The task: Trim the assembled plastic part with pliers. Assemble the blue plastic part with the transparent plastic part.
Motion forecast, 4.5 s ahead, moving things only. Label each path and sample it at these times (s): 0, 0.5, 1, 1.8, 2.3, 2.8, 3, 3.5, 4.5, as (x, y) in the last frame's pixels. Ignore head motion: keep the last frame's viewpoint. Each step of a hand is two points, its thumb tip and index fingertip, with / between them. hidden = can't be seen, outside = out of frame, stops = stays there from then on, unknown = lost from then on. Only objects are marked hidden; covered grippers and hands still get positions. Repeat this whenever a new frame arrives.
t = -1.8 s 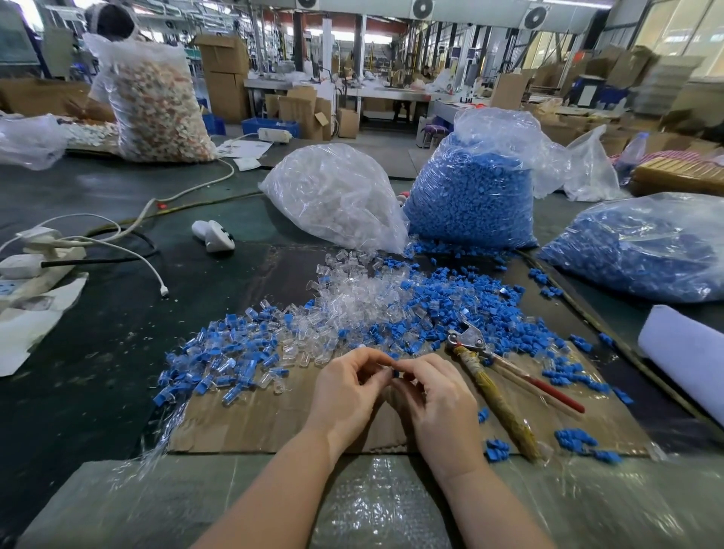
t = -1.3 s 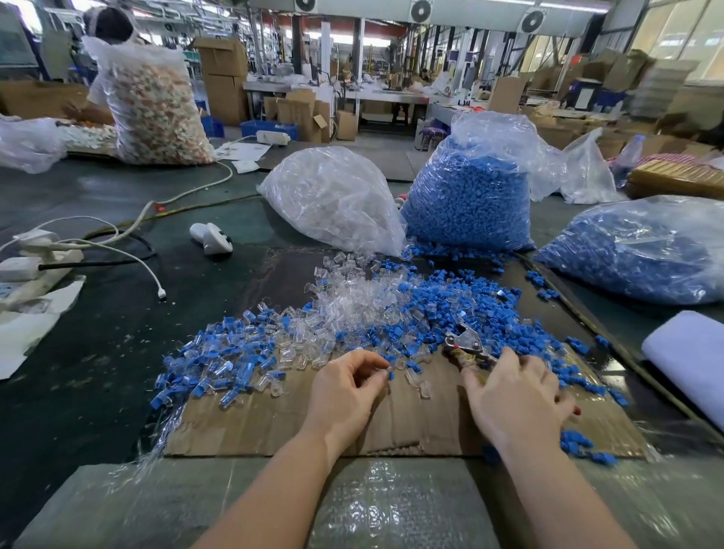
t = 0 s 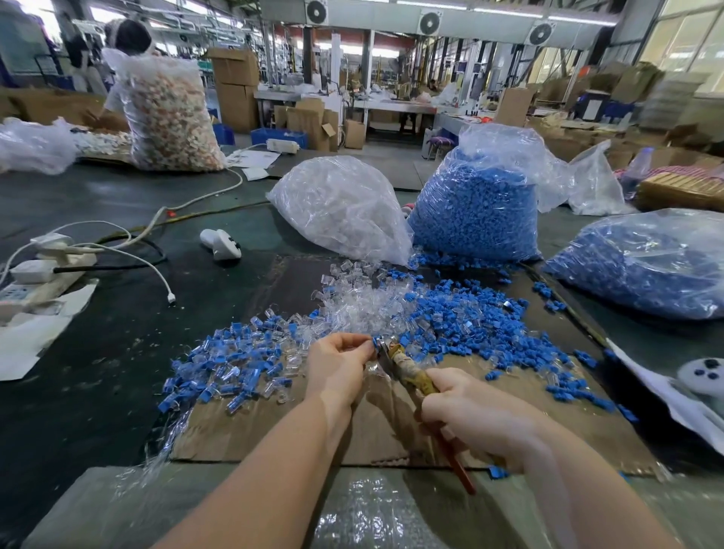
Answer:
pliers with red and taped handles: (419, 387) (421, 385) (480, 378) (499, 390) stops
small blue plastic part: hidden hidden hidden hidden hidden (437, 363) (431, 367) (416, 378) (402, 374)
small transparent plastic part: hidden hidden hidden hidden hidden hidden (407, 390) (397, 381) (392, 376)
left hand: (370, 344)/(373, 339) (371, 340)/(375, 337) (248, 328)/(255, 321) (397, 369)/(417, 339) (402, 378)/(407, 359) (430, 396)/(433, 379) (418, 388)/(421, 371) (398, 375)/(405, 361) (389, 375)/(397, 373)
right hand: (421, 407)/(417, 405) (417, 392)/(416, 402) (458, 378)/(480, 357) (456, 367)/(448, 346) (426, 363)/(417, 360) (444, 361)/(429, 339) (428, 365)/(422, 356) (417, 381)/(413, 379) (403, 380)/(408, 390)

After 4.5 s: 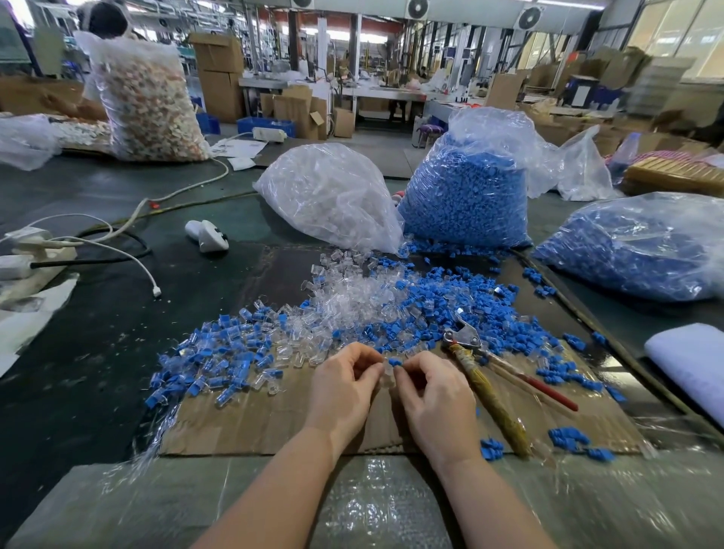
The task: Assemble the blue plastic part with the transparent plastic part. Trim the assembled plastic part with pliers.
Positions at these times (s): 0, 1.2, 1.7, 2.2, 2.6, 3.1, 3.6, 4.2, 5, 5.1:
pliers with red and taped handles: (486, 377) (486, 377) (486, 377) (480, 365) (407, 363) (404, 377) (402, 377) (469, 361) (504, 380) (504, 380)
small blue plastic part: (394, 362) (389, 370) (385, 365) (374, 353) (370, 344) (370, 343) (369, 344) hidden hidden hidden
small transparent plastic part: (384, 364) (384, 368) (380, 364) (371, 352) (366, 343) (365, 344) (365, 345) hidden hidden hidden
left hand: (381, 363)/(389, 361) (380, 363)/(387, 361) (381, 363)/(381, 357) (373, 354)/(372, 348) (369, 348)/(366, 344) (365, 345)/(364, 342) (364, 346)/(365, 343) (257, 313)/(262, 308) (376, 353)/(381, 326) (378, 358)/(380, 335)
right hand: (395, 367)/(400, 378) (384, 376)/(384, 360) (435, 354)/(447, 329) (473, 359)/(494, 355) (402, 364)/(419, 391) (413, 395)/(409, 396) (407, 381)/(403, 390) (465, 375)/(478, 352) (438, 352)/(436, 319) (440, 348)/(425, 319)

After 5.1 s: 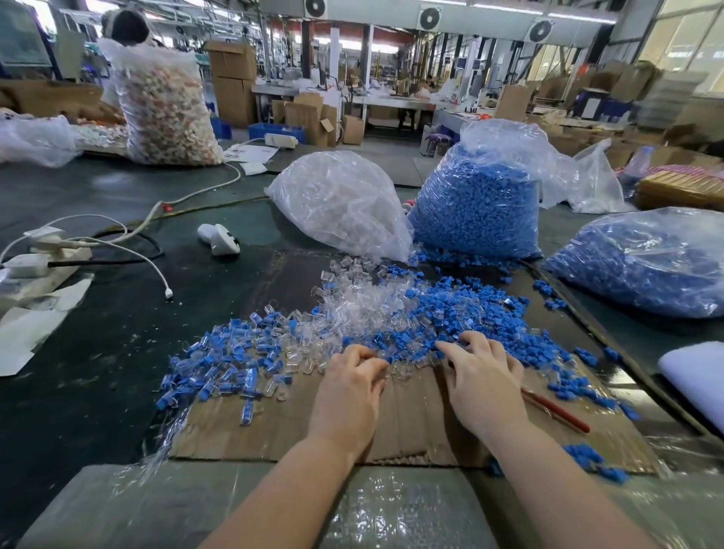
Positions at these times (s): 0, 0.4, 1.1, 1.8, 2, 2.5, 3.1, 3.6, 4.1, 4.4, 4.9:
pliers with red and taped handles: (532, 398) (532, 398) (532, 398) (532, 398) (532, 398) (532, 398) (532, 398) (532, 398) (503, 379) (458, 385) (436, 399)
small blue plastic part: hidden hidden (409, 373) (395, 377) (393, 376) (393, 380) (393, 382) (391, 380) (388, 374) (381, 351) (378, 344)
small transparent plastic part: hidden (378, 377) (380, 374) (376, 373) (382, 375) (385, 378) (388, 379) (386, 377) (383, 371) (376, 350) (373, 346)
left hand: (387, 367)/(389, 344) (388, 374)/(385, 359) (384, 376)/(394, 352) (374, 371)/(386, 363) (381, 374)/(386, 372) (386, 377)/(392, 375) (389, 377)/(398, 373) (386, 376)/(391, 374) (382, 373)/(385, 368) (376, 356)/(377, 350) (371, 349)/(372, 345)
right hand: (449, 359)/(434, 329) (449, 348)/(440, 345) (410, 379)/(408, 373) (402, 384)/(402, 385) (397, 386)/(404, 391) (392, 391)/(401, 394) (387, 392)/(389, 375) (457, 367)/(479, 351) (484, 365)/(503, 373) (424, 360)/(434, 393) (429, 415)/(412, 400)

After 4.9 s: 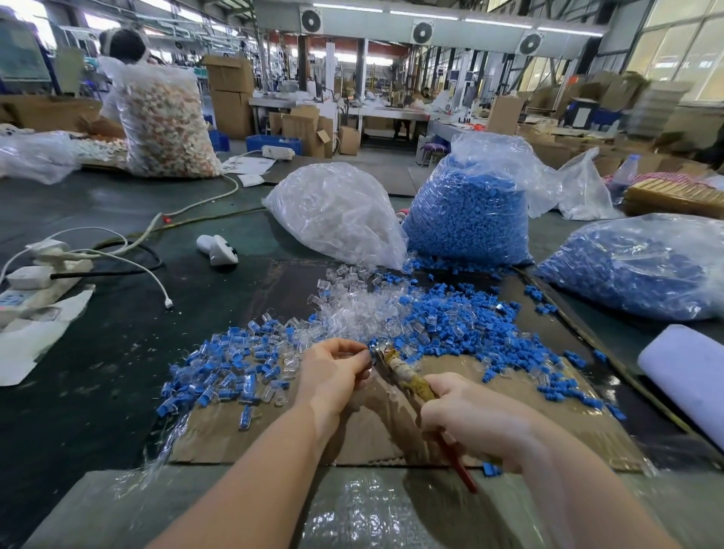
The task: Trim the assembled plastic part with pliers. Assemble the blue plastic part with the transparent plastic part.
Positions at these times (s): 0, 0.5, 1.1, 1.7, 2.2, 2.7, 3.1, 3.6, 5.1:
pliers with red and taped handles: (415, 388) (420, 385) (475, 380) (488, 385) stops
small blue plastic part: hidden hidden hidden hidden hidden hidden (400, 369) (399, 363) (382, 383)
left hand: (367, 354)/(368, 350) (367, 351)/(370, 346) (251, 333)/(256, 325) (379, 370)/(383, 340) (376, 375)/(376, 360) (373, 373)/(376, 358) (363, 372)/(372, 356) (370, 373)/(378, 364) (377, 380)/(385, 377)
right hand: (422, 417)/(407, 403) (412, 401)/(405, 405) (453, 388)/(480, 354) (435, 363)/(421, 340) (428, 363)/(406, 350) (389, 352)/(381, 356) (408, 359)/(397, 360) (402, 362)/(398, 363) (375, 394)/(377, 379)

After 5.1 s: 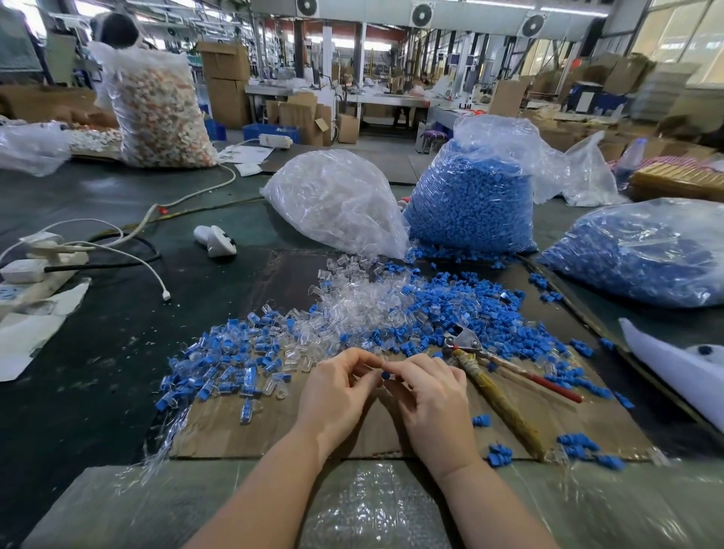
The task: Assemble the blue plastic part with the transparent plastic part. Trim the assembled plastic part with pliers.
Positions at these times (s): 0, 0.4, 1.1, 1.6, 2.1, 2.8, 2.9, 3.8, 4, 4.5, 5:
pliers with red and taped handles: (492, 377) (492, 377) (486, 364) (425, 382) (419, 384) (421, 383) (421, 383) (425, 386) (425, 387) (463, 364) (491, 374)
small blue plastic part: (386, 375) (384, 375) (379, 372) (372, 343) (372, 346) (373, 342) (373, 343) (372, 342) (371, 342) hidden hidden
small transparent plastic part: (381, 372) (379, 373) (376, 369) (368, 343) (367, 346) (369, 344) (369, 344) (367, 342) (366, 342) (304, 324) hidden
left hand: (380, 371)/(389, 369) (385, 372)/(386, 370) (377, 371)/(379, 366) (367, 344)/(368, 340) (366, 344)/(367, 341) (369, 343)/(370, 339) (368, 346)/(370, 341) (366, 342)/(367, 338) (365, 342)/(365, 339) (297, 321)/(301, 317) (274, 330)/(277, 316)
right hand: (379, 386)/(381, 370) (400, 376)/(403, 357) (476, 362)/(498, 353) (420, 412)/(413, 412) (419, 412)/(413, 406) (419, 407)/(415, 403) (420, 407)/(414, 405) (420, 401)/(413, 403) (421, 400)/(418, 407) (453, 377)/(445, 350) (471, 372)/(496, 337)

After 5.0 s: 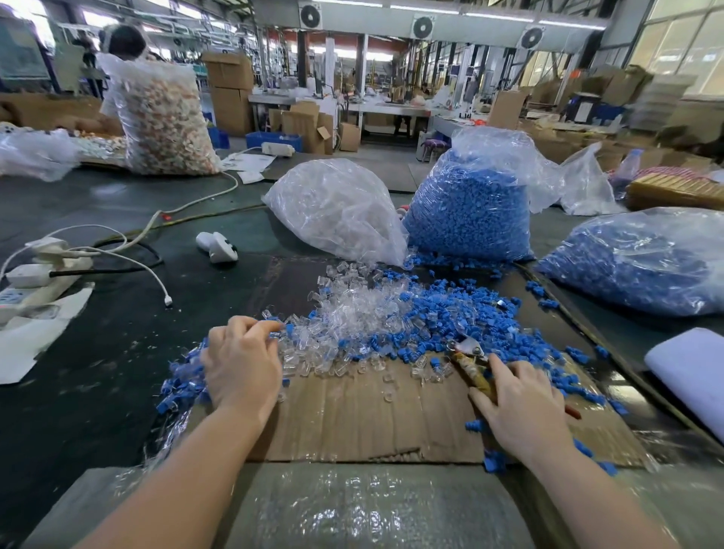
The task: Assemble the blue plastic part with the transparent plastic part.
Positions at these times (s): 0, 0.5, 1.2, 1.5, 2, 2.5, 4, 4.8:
pliers with red and taped handles: (481, 377) (508, 380) (508, 380) (508, 380) (508, 380) (508, 380) (508, 380) (484, 371)
small blue plastic part: hidden hidden hidden (406, 372) (395, 371) (391, 380) (392, 381) (388, 374)
small transparent plastic part: hidden (388, 386) (381, 377) (384, 380) (379, 368) (384, 379) (387, 378) (383, 372)
left hand: (273, 335)/(276, 321) (400, 385)/(399, 370) (387, 374)/(390, 359) (392, 378)/(393, 365) (375, 364)/(383, 361) (385, 377)/(391, 374) (389, 379)/(390, 373) (384, 371)/(384, 368)
right hand: (466, 378)/(491, 343) (444, 356)/(440, 336) (435, 342)/(426, 344) (408, 362)/(407, 367) (401, 374)/(401, 378) (392, 378)/(396, 389) (389, 386)/(389, 367) (476, 370)/(501, 371)

